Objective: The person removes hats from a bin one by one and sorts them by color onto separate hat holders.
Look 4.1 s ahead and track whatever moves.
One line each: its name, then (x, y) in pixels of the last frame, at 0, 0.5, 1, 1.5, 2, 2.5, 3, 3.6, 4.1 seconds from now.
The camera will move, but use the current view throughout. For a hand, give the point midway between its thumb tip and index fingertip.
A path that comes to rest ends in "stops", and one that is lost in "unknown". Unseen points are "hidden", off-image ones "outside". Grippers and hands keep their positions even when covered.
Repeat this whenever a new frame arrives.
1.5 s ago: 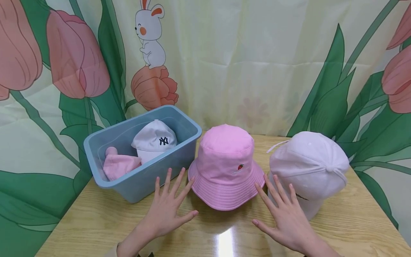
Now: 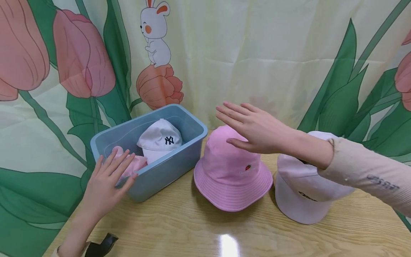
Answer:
white NY baseball cap: (160, 139) (160, 139) (160, 139) (160, 139) (158, 140) (159, 141) (164, 139) (167, 134) (173, 118)
left hand: (138, 165) (125, 167) (123, 169) stops
right hand: (225, 128) (177, 107) (157, 105) (160, 118) (156, 125) (160, 127) (167, 123) (168, 111) (178, 89)

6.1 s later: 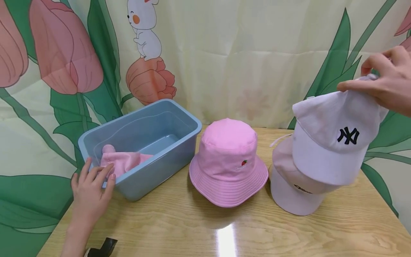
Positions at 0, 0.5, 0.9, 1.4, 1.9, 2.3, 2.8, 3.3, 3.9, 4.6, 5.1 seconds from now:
white NY baseball cap: hidden (320, 163) (316, 164) (313, 166) (313, 167) (312, 167) (314, 165) (314, 165) (316, 165) (317, 166) (321, 166)
left hand: (112, 170) (113, 170) (113, 170) (113, 170) (112, 170) (117, 165) (257, 168) (294, 153) (301, 146) (307, 149) (305, 146)

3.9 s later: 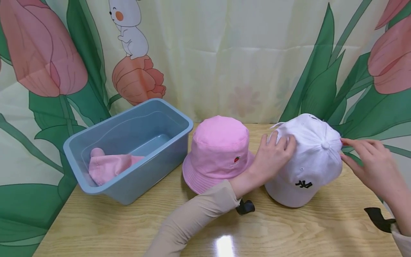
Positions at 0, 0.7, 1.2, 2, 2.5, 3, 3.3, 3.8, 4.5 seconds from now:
white NY baseball cap: (306, 158) (307, 160) (311, 160) (293, 173) stops
plain light pink bucket hat: (110, 166) (110, 166) (110, 166) (110, 166) (110, 166) (110, 166) (110, 166) (103, 168) (123, 129)
left hand: (292, 141) (297, 143) (295, 140) (181, 154) (96, 173) (92, 173) (89, 174) stops
right hand: (348, 150) (352, 149) (357, 141) (304, 123) (226, 109) (134, 123) (113, 144) (109, 156) (119, 96)

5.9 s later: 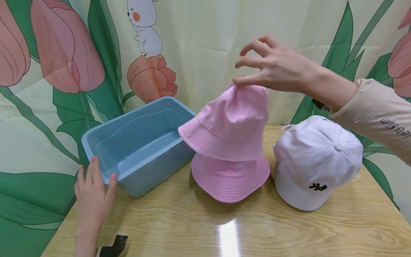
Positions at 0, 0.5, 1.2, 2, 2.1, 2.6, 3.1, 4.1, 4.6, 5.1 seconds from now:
plain light pink bucket hat: hidden (229, 145) (229, 144) (236, 139) (235, 140) (232, 143) (230, 151) (230, 147) (229, 151) (230, 153)

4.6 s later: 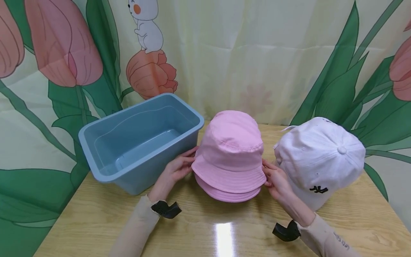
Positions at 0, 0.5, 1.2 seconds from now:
left hand: (199, 152) (201, 155) (202, 165)
right hand: (264, 163) (263, 163) (262, 172)

